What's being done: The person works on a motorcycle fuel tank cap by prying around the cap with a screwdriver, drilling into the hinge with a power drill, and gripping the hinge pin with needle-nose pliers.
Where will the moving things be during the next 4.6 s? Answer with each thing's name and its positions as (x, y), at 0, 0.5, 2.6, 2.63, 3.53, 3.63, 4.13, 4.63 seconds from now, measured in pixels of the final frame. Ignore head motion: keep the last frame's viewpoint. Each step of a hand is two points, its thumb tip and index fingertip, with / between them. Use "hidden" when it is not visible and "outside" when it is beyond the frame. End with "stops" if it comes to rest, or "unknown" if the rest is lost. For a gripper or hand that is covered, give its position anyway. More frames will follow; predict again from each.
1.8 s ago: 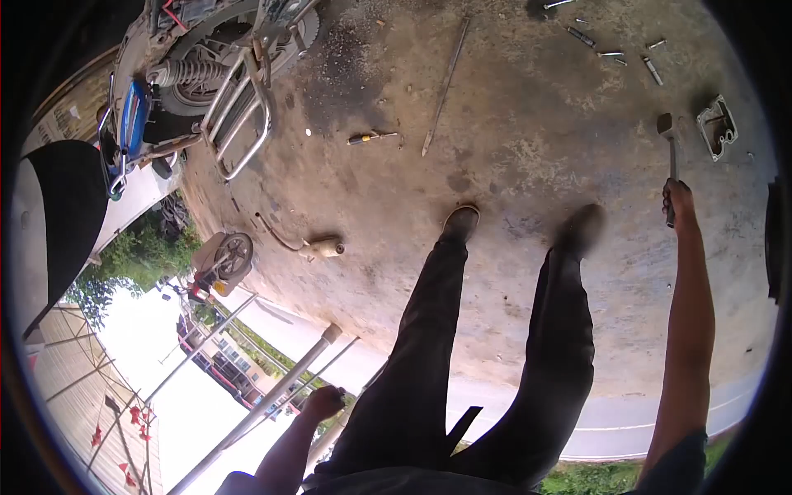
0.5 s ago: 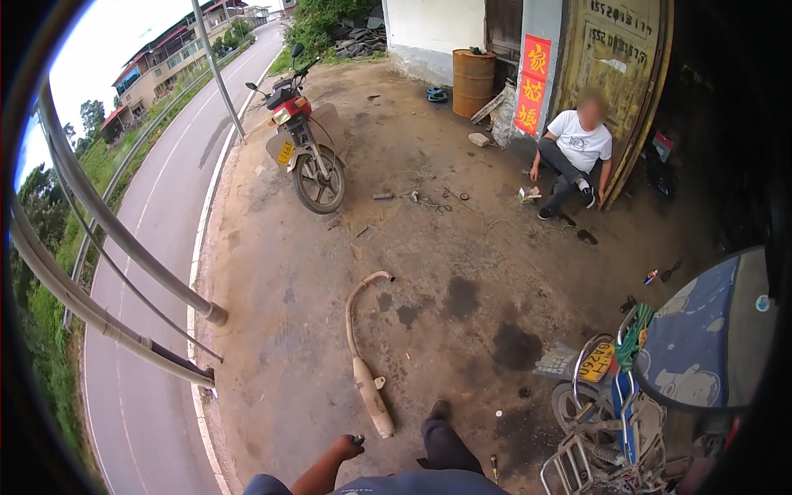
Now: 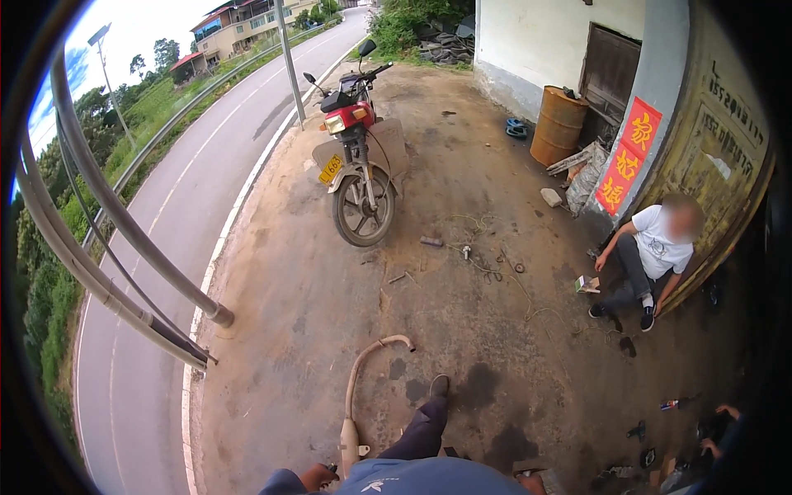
axe with grey handle: hidden hidden (400, 78) (397, 78) (380, 79) (380, 78) (377, 77) (367, 65)
green and yellow screwdriver: (332, 469) (411, 263) (365, 82) (365, 82) (360, 85) (360, 85) (358, 85) (354, 81)
left hand: (341, 477)/(331, 477) (418, 268)/(410, 266) (369, 79)/(367, 76) (368, 78)/(366, 77) (364, 78)/(361, 76) (364, 78)/(361, 76) (362, 77)/(359, 76) (355, 76)/(352, 74)
right hand: (514, 472)/(516, 473) (541, 316)/(543, 320) (402, 80)/(403, 80) (400, 80)/(400, 80) (384, 80)/(385, 80) (384, 79)/(384, 80) (381, 78)/(382, 79) (370, 63)/(368, 68)

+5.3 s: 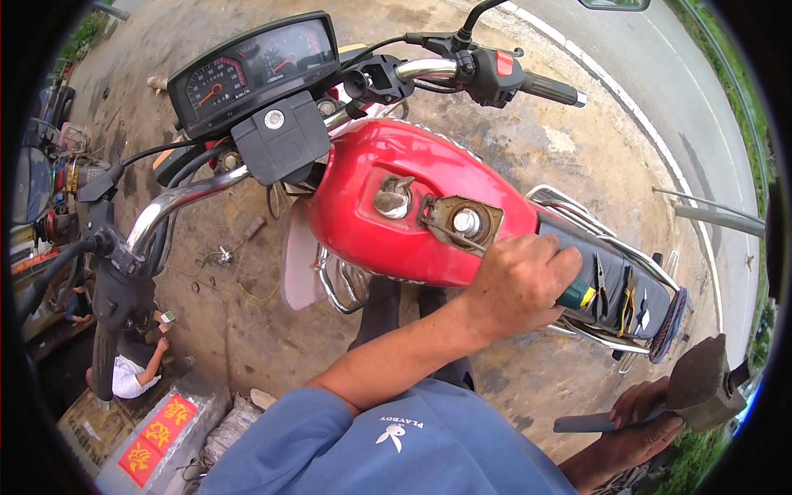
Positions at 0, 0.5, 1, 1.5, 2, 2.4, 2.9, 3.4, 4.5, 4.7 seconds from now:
axe with grey handle: (678, 398) (673, 362) (658, 348) (665, 369) (622, 377) (617, 384) (565, 325) (627, 447) (610, 355) (629, 347)
green and yellow screwdriver: (501, 259) (504, 261) (506, 260) (484, 260) (478, 261) (525, 264) (510, 254) (510, 270) (504, 259) (505, 253)
left hand: (556, 285)/(558, 273) (553, 285)/(556, 273) (555, 283)/(557, 272) (547, 300)/(554, 288) (547, 308)/(554, 294) (551, 279)/(548, 264) (546, 281)/(531, 257) (543, 267)/(530, 247) (559, 281)/(556, 272) (562, 272)/(561, 262)
right hand: (653, 401)/(647, 379) (639, 382)/(626, 366) (633, 376)/(628, 351) (642, 396)/(633, 377) (625, 391)/(612, 372) (582, 392)/(576, 376) (554, 355)/(558, 323) (623, 434)/(615, 429) (592, 373)/(594, 343) (607, 365)/(608, 333)

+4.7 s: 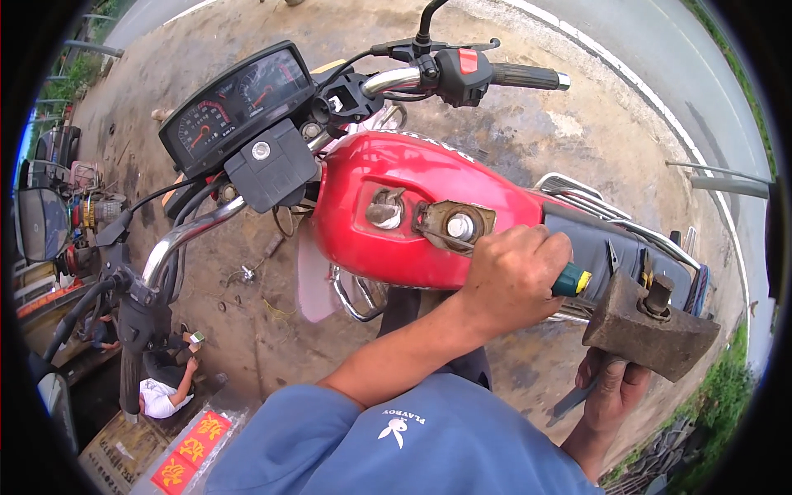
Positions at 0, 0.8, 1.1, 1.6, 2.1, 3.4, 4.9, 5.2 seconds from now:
axe with grey handle: (636, 343) (689, 355) (625, 353) (619, 356) (614, 359) (640, 298) (636, 330) (642, 332)
green and yellow screwdriver: (497, 255) (489, 254) (478, 259) (475, 264) (474, 266) (509, 244) (498, 260) (499, 261)
left hand: (560, 268)/(555, 259) (573, 287)/(572, 280) (559, 296)/(556, 288) (549, 304)/(551, 296) (548, 304)/(549, 300) (554, 237)/(551, 230) (552, 280)/(554, 268) (555, 280)/(554, 266)
right hand: (611, 364)/(615, 328) (695, 359)/(676, 343) (628, 362)/(612, 356) (612, 369)/(602, 368) (605, 374)/(595, 376) (654, 321)/(638, 306) (636, 340)/(621, 342) (642, 345)/(626, 340)

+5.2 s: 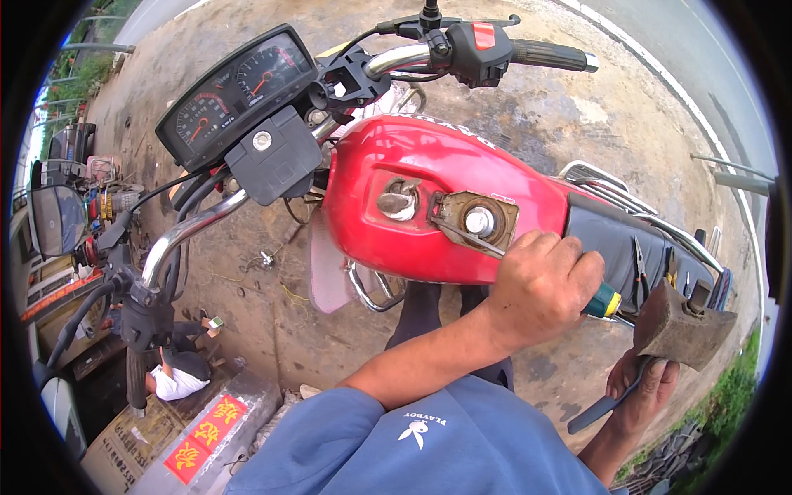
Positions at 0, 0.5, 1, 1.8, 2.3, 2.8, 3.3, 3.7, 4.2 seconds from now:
axe with grey handle: (665, 346) (659, 344) (660, 342) (690, 288) (681, 327) (676, 329) (675, 330) (684, 273) (709, 385)
green and yellow screwdriver: (520, 261) (520, 263) (520, 251) (534, 232) (526, 243) (529, 249) (527, 231) (525, 231) (529, 245)
left hand: (579, 285)/(580, 271) (575, 287)/(580, 276) (584, 276)/(585, 255) (580, 234)/(579, 223) (589, 248)/(586, 242) (588, 257)/(592, 246) (593, 232)/(592, 214) (582, 224)/(581, 222) (583, 252)/(589, 233)
right hand: (663, 361)/(648, 353) (655, 357)/(640, 354) (656, 357)/(643, 347) (705, 301)/(682, 300) (692, 332)/(667, 329) (683, 341)/(662, 330) (680, 346)/(660, 330) (683, 294)/(665, 278) unknown

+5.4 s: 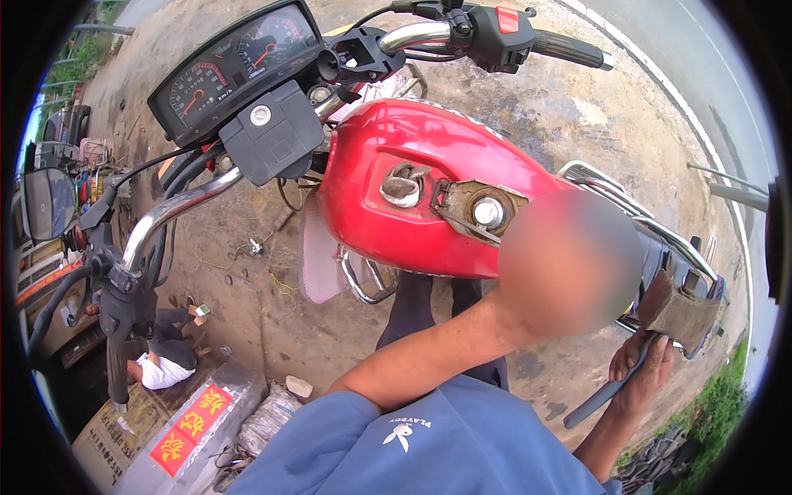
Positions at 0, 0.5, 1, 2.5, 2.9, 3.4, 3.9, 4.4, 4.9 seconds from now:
axe with grey handle: (658, 332) (655, 335) (647, 341) (685, 352) (699, 372) (650, 370) (641, 376) (644, 376) (616, 365)
green and yellow screwdriver: (507, 245) (502, 248) (494, 260) (533, 244) (535, 264) (520, 269) (516, 273) (526, 266) (514, 260)
left hand: (593, 276)/(602, 262) (587, 292)/(592, 278) (571, 314)/(579, 298) (593, 266)/(590, 246) (590, 287)/(589, 266) (578, 311)/(577, 294) (569, 318)/(570, 299) (575, 295)/(582, 280) (562, 285)/(564, 272)
right hand: (666, 336)/(644, 332) (660, 342)/(641, 339) (650, 346)/(633, 345) (683, 368)/(667, 350) (702, 370)/(684, 357) (650, 381)/(632, 374) (637, 389)/(621, 386) (626, 395)/(623, 369) (618, 384)/(612, 373)

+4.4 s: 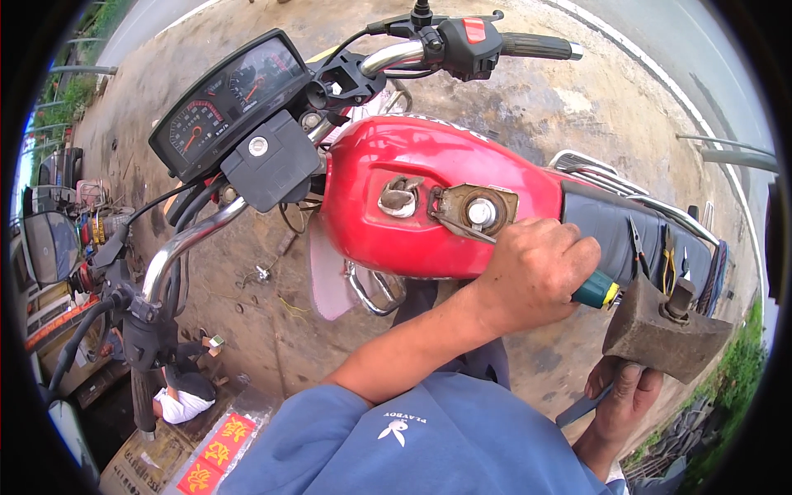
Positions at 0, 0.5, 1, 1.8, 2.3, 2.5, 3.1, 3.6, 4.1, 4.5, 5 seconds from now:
axe with grey handle: (652, 346) (625, 341) (641, 353) (616, 344) (604, 344) (606, 341) (596, 341) (595, 336) (587, 335) (584, 330) (580, 326)
green and yellow screwdriver: (522, 257) (510, 254) (521, 291) (381, 228) (378, 253) (398, 243) (393, 259) (401, 272) (400, 279) (400, 284) (406, 291)
left hand: (573, 279)/(577, 263) (560, 271)/(559, 258) (573, 336)/(577, 323) (404, 222)/(398, 188) (394, 232)/(390, 214) (406, 229)/(406, 207) (415, 251)/(413, 212) (425, 267)/(427, 221) (432, 273)/(427, 216) (431, 280)/(432, 224) (436, 290)/(445, 250)
right hand: (636, 367)/(631, 344) (629, 359)/(622, 349) (649, 359)/(630, 358) (600, 354)/(596, 346) (589, 349)/(584, 345) (589, 347)/(583, 343) (584, 345)/(578, 347) (583, 338)/(581, 342) (572, 337)/(572, 337) (569, 333)/(569, 334) (565, 330)/(567, 330)

